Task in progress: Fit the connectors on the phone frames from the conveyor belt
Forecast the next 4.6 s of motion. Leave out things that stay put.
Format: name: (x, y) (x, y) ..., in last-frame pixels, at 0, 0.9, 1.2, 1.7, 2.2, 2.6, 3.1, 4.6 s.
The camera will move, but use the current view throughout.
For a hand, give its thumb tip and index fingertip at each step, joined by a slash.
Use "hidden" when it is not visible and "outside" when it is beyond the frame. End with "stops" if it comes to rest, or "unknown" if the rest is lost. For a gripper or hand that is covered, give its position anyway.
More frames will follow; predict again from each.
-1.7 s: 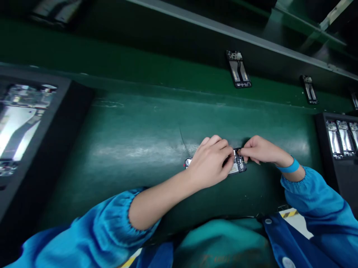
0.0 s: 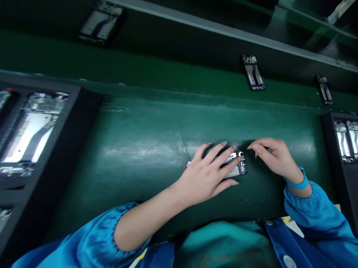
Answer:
open smartphone frame: (217, 167) (216, 165) (216, 165) (215, 165) (222, 170) (234, 152) (232, 148) (230, 147)
thin black pick tool: (256, 153) (252, 152) (253, 151) (256, 153) (262, 163) (276, 131) hidden hidden
left hand: (236, 181)/(240, 160) (235, 179)/(239, 156) (235, 178)/(239, 156) (239, 178)/(238, 155) (242, 182)/(239, 164) (230, 181)/(242, 168) (230, 176)/(242, 167) (230, 176)/(241, 167)
right hand: (253, 146)/(248, 151) (244, 151)/(245, 157) (245, 150)/(247, 157) (248, 155)/(257, 167) (255, 169)/(268, 177) (272, 128)/(266, 137) (245, 135)/(249, 146) (247, 165)/(252, 177)

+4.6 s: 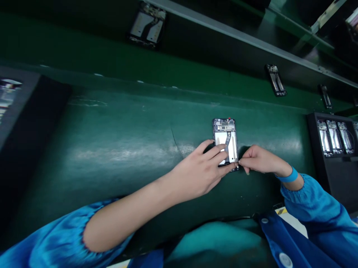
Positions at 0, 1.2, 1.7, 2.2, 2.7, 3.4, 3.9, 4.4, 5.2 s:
open smartphone frame: (226, 144) (241, 66) (251, 77) stops
open smartphone frame: (148, 25) (148, 25) (178, 21) (211, 174) (197, 179) (186, 175) (170, 165) (202, 169) (205, 167)
left hand: (224, 174)/(235, 165) (225, 100)/(229, 89) (177, 55)/(146, 25) (200, 143)/(191, 121) (210, 147)/(210, 131) (210, 145)/(211, 131) (205, 139)/(204, 123) (222, 164)/(222, 142) (229, 159)/(224, 161)
right hand: (241, 163)/(246, 174) (238, 149)/(241, 159) (233, 152)/(235, 161) (235, 153)/(238, 162) (221, 145)/(225, 152) (221, 146)/(227, 153) (230, 139)/(239, 151) (231, 164)/(240, 162) (232, 162)/(239, 172)

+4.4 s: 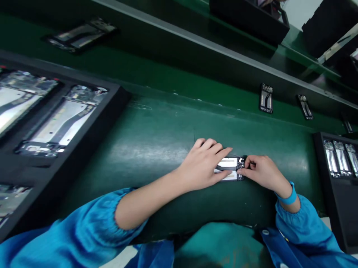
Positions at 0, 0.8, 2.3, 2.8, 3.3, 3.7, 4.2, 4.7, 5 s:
left hand: (230, 170)/(232, 150) (238, 166)/(233, 167) (237, 165)/(232, 170) (236, 165)/(232, 171) (235, 163)/(234, 166) (236, 158)/(235, 162) (238, 160)/(238, 156) (237, 184)/(241, 165) (236, 185)/(240, 164)
right hand: (238, 172)/(247, 171) (239, 170)/(245, 180) (240, 167)/(247, 176) (241, 167)/(247, 175) (242, 165)/(247, 173) (241, 166)/(246, 174) (248, 158)/(247, 168) (249, 164)/(247, 167) (249, 161)/(255, 170)

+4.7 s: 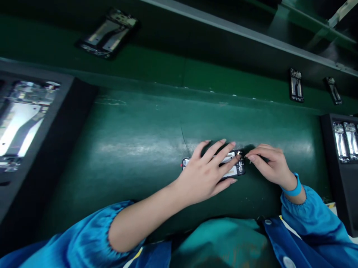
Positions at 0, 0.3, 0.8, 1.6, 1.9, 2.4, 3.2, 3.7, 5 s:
open smartphone frame: (214, 165) (214, 165) (214, 166) (214, 166) (214, 166) (208, 157) (222, 145) (225, 143) (226, 144)
thin black pick tool: (255, 156) (257, 152) (256, 150) (250, 153) (250, 151) (257, 157) (285, 141) hidden hidden
left hand: (236, 178)/(240, 158) (235, 179)/(239, 157) (235, 178)/(239, 156) (235, 177)/(239, 155) (236, 177)/(238, 156) (236, 179)/(236, 155) (229, 178)/(238, 166) (219, 179)/(237, 166) (222, 179)/(239, 166)
right hand: (248, 157)/(246, 159) (248, 153)/(255, 162) (248, 150)/(257, 162) (242, 150)/(252, 162) (242, 148)/(253, 161) (247, 156)/(253, 171) (279, 138)/(273, 146) (241, 132)/(243, 140) (237, 141)/(241, 149)

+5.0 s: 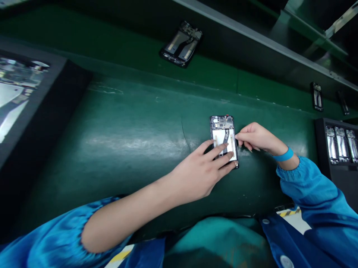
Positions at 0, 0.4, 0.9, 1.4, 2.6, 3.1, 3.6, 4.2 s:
open smartphone frame: (224, 142) (224, 142) (224, 142) (230, 129) (276, 82) stops
open smartphone frame: (182, 44) (182, 44) (182, 44) (182, 44) (222, 60) (223, 60) (224, 62) (226, 90)
left hand: (219, 177)/(237, 164) (220, 177)/(236, 164) (221, 177)/(236, 165) (223, 151)/(238, 144) (232, 79)/(229, 68) (225, 75)/(202, 48) (220, 74)/(202, 55) (220, 109)/(202, 65)
right hand: (236, 139)/(240, 147) (239, 156)/(242, 166) (241, 162)/(243, 171) (242, 152)/(246, 162) (276, 136)/(275, 143) (272, 122)/(269, 127) (269, 123)/(267, 129) (261, 130)/(261, 139)

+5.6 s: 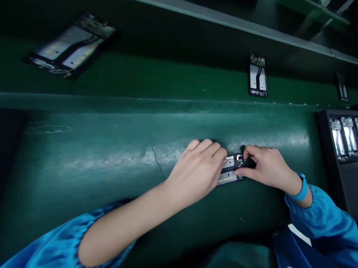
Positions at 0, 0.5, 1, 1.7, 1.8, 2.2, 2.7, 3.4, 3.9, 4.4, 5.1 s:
open smartphone frame: (213, 172) (212, 171) (211, 170) (211, 171) (211, 171) (211, 170) (212, 171) (212, 171) (212, 171) (203, 160) (216, 151)
thin black pick tool: hidden hidden hidden hidden hidden hidden hidden (249, 154) (250, 153) (254, 158) (278, 141)
left hand: (225, 159)/(222, 162) (230, 157)/(228, 163) (228, 160)/(228, 165) (230, 157)/(226, 163) (229, 156)/(228, 160) (232, 152)/(232, 156) (234, 181)/(237, 162) (235, 181)/(238, 158) (236, 182)/(237, 159) (235, 180)/(235, 158) (220, 188)/(233, 173)
right hand: (236, 173)/(246, 160) (242, 163)/(248, 175) (240, 164)/(248, 174) (240, 161)/(246, 172) (241, 162)/(246, 172) (241, 161)/(248, 172) (253, 160)/(248, 163) (243, 152)/(250, 165) (244, 151)/(250, 164) (247, 158)/(253, 173) (275, 136)/(260, 136)

